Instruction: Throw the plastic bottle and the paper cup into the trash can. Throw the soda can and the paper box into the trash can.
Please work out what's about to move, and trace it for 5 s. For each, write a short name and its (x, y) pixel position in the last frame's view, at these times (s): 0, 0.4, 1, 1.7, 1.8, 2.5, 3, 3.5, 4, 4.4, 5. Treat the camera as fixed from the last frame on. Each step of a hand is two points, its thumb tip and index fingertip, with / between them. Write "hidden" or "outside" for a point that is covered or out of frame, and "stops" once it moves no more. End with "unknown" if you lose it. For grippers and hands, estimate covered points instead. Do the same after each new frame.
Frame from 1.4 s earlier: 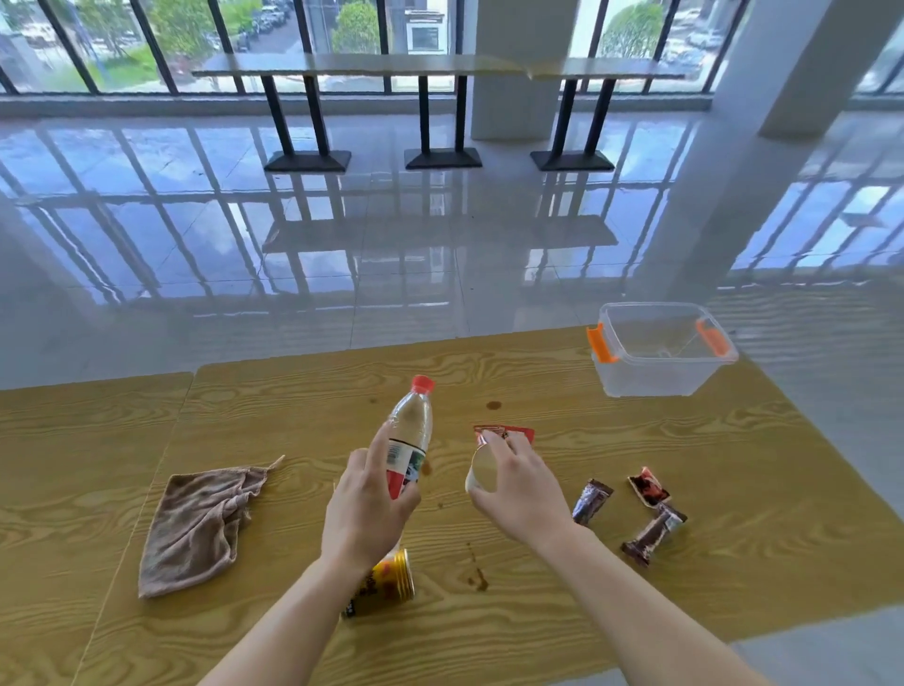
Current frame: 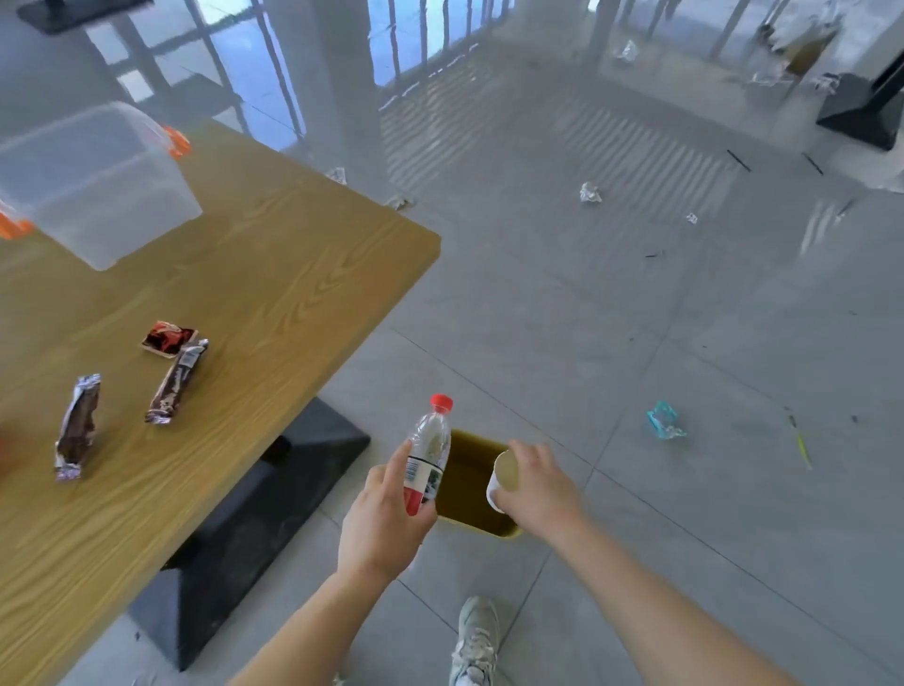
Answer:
clear plastic bottle with red cap: (422, 470) (451, 500) (450, 504) (451, 473) stops
white paper cup: (503, 481) (502, 498) (487, 498) stops
left hand: (440, 495)/(411, 435) (467, 496)/(445, 467) (463, 479)/(449, 461) (448, 465)/(444, 439) (445, 463)/(443, 435) (315, 525)/(291, 455) outside outside outside outside outside
right hand: (490, 489)/(507, 444) (499, 494)/(512, 467) (479, 498)/(494, 469) (486, 477)/(491, 452) (486, 472)/(491, 447) (375, 450)/(376, 390) outside outside outside outside outside

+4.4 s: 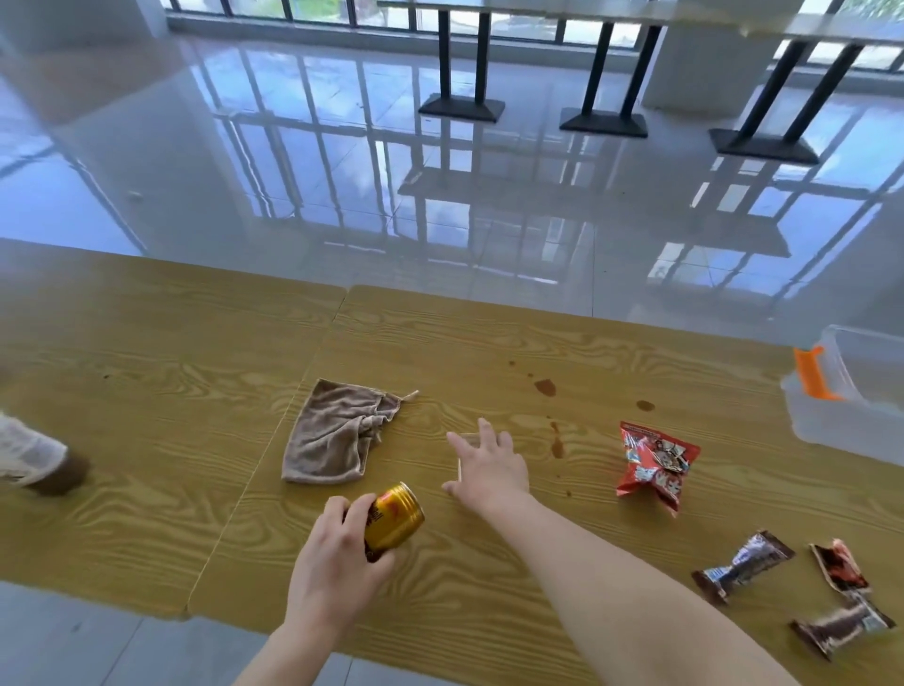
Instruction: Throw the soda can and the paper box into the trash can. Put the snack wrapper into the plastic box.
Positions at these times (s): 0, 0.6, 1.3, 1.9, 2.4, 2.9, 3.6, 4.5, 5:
gold soda can: (388, 519) (498, 495) outside outside outside outside outside outside hidden
small beige paper box: (466, 455) (569, 499) outside outside outside outside outside outside hidden
left hand: (395, 554)/(375, 496) (497, 533)/(484, 467) outside outside outside outside outside outside outside
right hand: (445, 483)/(452, 430) (569, 535)/(576, 465) outside outside outside outside outside outside outside

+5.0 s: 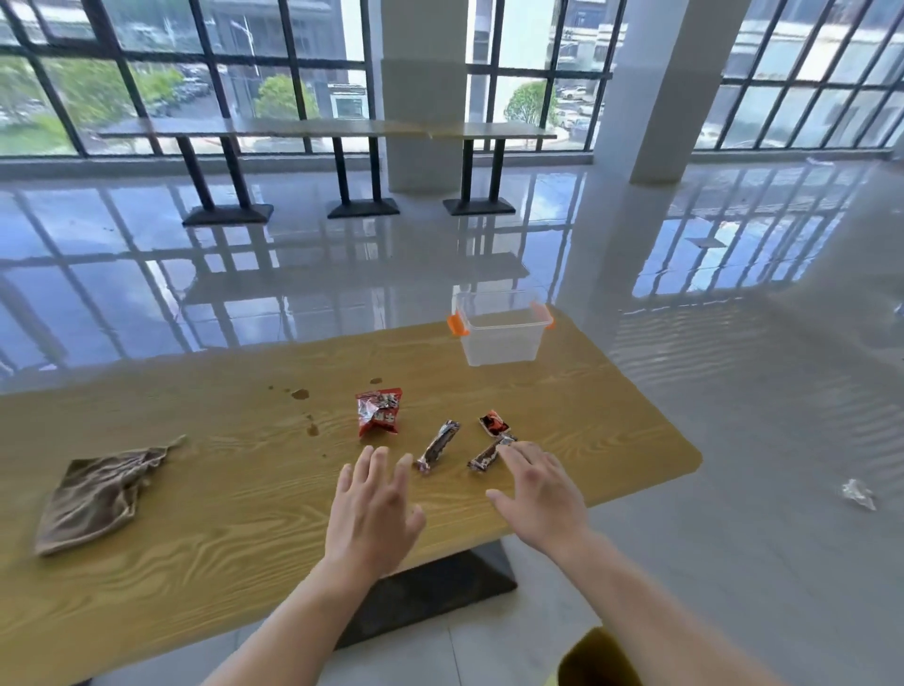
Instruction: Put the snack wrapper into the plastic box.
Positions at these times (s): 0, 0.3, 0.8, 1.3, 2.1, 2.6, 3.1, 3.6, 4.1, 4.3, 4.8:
clear plastic box with orange latches: (500, 327) (500, 327) (500, 327) (500, 327) (491, 322) (405, 328) (251, 428) (214, 487) (222, 490) stops
red snack bag: (377, 410) (377, 410) (377, 410) (377, 410) (377, 410) (377, 410) (377, 410) (377, 410) (360, 406) (364, 408) (338, 392)
left hand: (420, 505)/(405, 455) (378, 467)/(369, 420) (424, 394)/(412, 367) (464, 327)/(444, 319) (458, 322)/(459, 320) (370, 341)/(353, 331) (188, 461)/(167, 447) (136, 529)/(130, 514) (167, 491)/(122, 482) (164, 487)/(121, 487) (130, 490)/(116, 484)
right hand: (488, 486)/(502, 441) (451, 460)/(468, 422) (493, 390)/(507, 365) (535, 314)/(539, 285) (545, 313)/(536, 303) (460, 306)/(455, 307) (328, 393)/(306, 372) (288, 452)/(269, 440) (351, 420)/(353, 384) (369, 434)/(358, 395) (346, 405)/(344, 399)

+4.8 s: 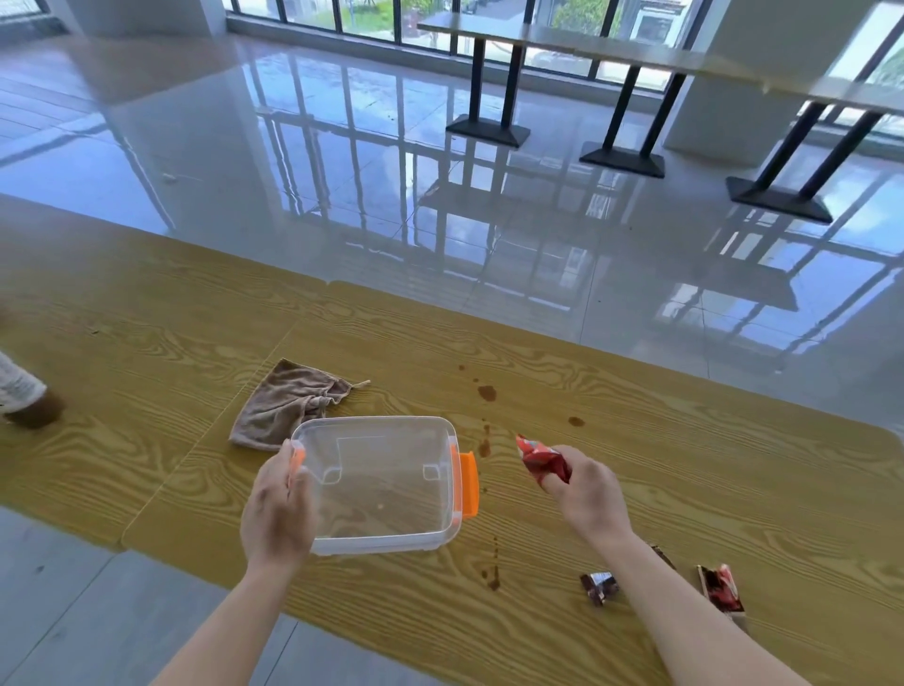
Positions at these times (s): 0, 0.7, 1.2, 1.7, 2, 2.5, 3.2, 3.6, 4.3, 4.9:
clear plastic box with orange latches: (379, 484) (376, 485) (378, 485) (386, 486) (392, 486) (403, 497) stops
red snack bag: (544, 460) (379, 501) (420, 524) stops
brown snack bar wrapper: (607, 584) (607, 584) (601, 586) (588, 526) (503, 447) (390, 534) stops
brown snack bar wrapper: (724, 638) (724, 638) (724, 638) (724, 638) (724, 638) (724, 638) (678, 650) (622, 566) (410, 507) (431, 485)
left hand: (298, 469)/(294, 439) (318, 486)/(293, 441) (327, 479)/(296, 437) (335, 482)/(303, 434) (344, 479)/(311, 433) (358, 484)/(324, 437) (360, 496)/(331, 452) (356, 491)/(324, 446) (345, 492)/(324, 449) (359, 495)/(327, 445)
right hand: (541, 470)/(542, 458) (389, 496)/(385, 479) (626, 575)/(599, 530) (605, 534)/(601, 541) (517, 456)/(510, 447) (427, 483)/(421, 463) (675, 670)/(661, 609) (618, 596)/(613, 562) (409, 525)/(403, 491) (609, 516)/(614, 487)

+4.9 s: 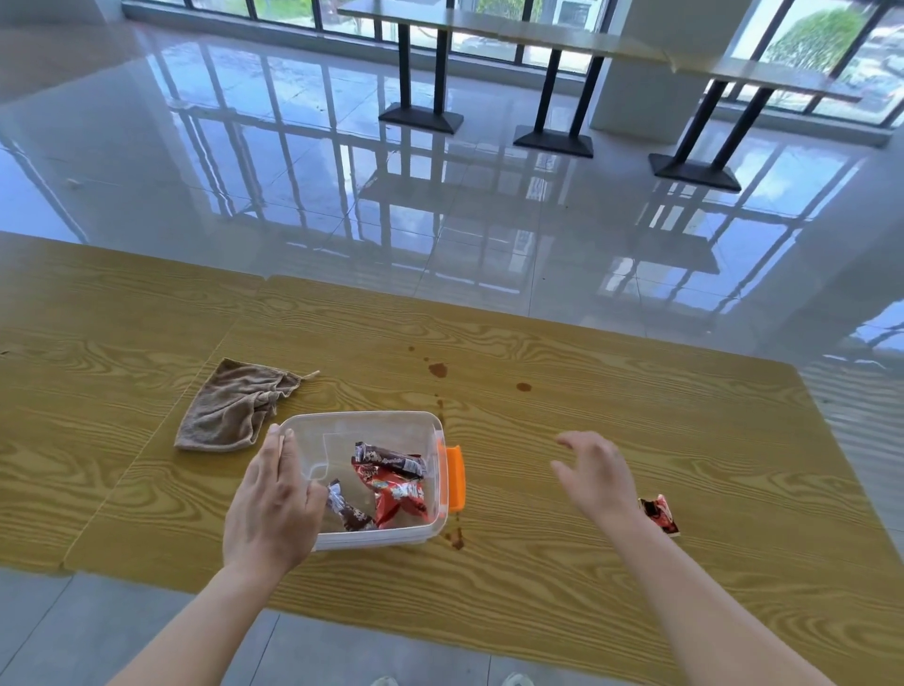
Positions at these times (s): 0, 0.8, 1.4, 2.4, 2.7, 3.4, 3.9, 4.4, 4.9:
clear plastic box with orange latches: (363, 478) (358, 480) (374, 478) (369, 479) (367, 479) (387, 466) (442, 447) (542, 444) (638, 437)
red snack bag: (395, 491) (395, 491) (395, 491) (395, 491) (395, 491) (416, 481) (473, 463) (575, 465) (680, 452)
brown snack bar wrapper: (349, 509) (349, 509) (349, 509) (349, 509) (349, 509) (372, 494) (430, 471) (539, 460) (663, 439)
brown snack bar wrapper: (388, 460) (388, 460) (388, 460) (388, 460) (388, 460) (411, 447) (471, 434) (581, 436) (692, 424)
small red and black snack packet: (661, 515) (612, 487) (360, 467) (317, 511) (317, 511) (341, 500) (402, 475) (511, 451) (638, 430)
left hand: (316, 476)/(280, 434) (311, 480)/(281, 438) (314, 476)/(282, 436) (281, 457)/(280, 458) (281, 450)/(286, 477) (303, 436)/(295, 484) (372, 407)/(368, 432) (490, 399)/(484, 399) (621, 371)/(608, 393)
right hand: (556, 464)/(558, 438) (606, 494)/(606, 485) (369, 462)/(351, 457) (435, 457)/(440, 439) (439, 458)/(439, 455) (470, 449)/(466, 451) (534, 444)/(529, 443) (655, 461)/(649, 464) (780, 444)/(779, 453)

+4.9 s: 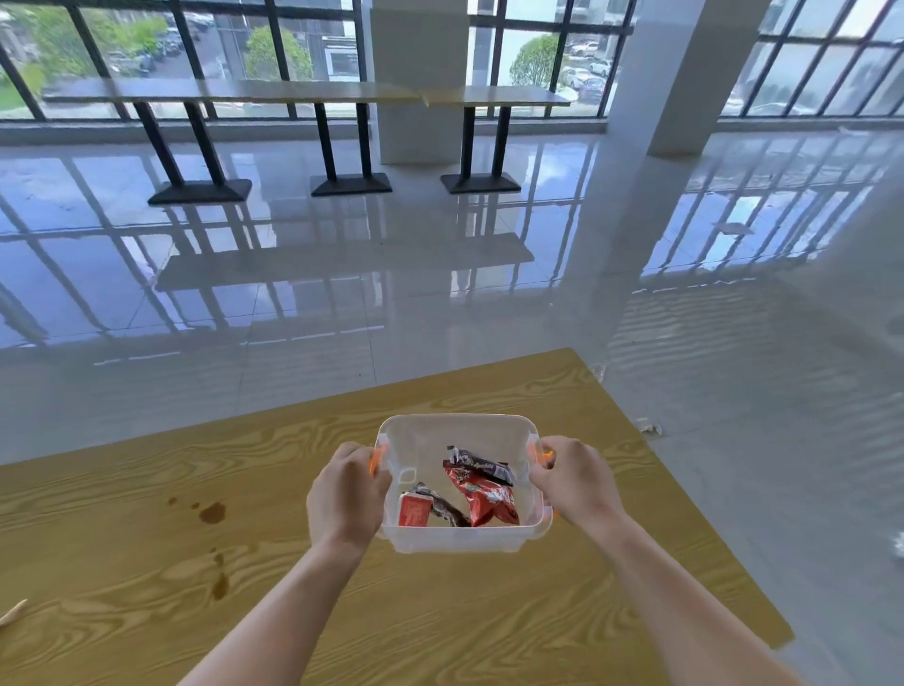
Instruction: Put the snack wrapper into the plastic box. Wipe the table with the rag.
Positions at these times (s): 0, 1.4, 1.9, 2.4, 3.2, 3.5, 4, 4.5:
clear plastic box with orange latches: (460, 481) (501, 398) stops
red snack bag: (483, 495) (518, 402) (507, 403) stops
brown snack bar wrapper: (444, 508) (491, 411) (482, 411) (482, 411) hidden hidden hidden hidden
brown snack bar wrapper: (479, 465) (509, 382) (500, 381) stops
small red and black snack packet: (415, 511) (469, 420) stops
left hand: (380, 453)/(375, 483) (452, 374)/(438, 376) (445, 390)/(421, 355) (331, 461)/(292, 414) outside outside outside outside
right hand: (539, 467)/(541, 476) (554, 355)/(563, 367) (504, 378)/(505, 368) (390, 434)/(386, 403) (3, 678)/(17, 626) outside outside outside

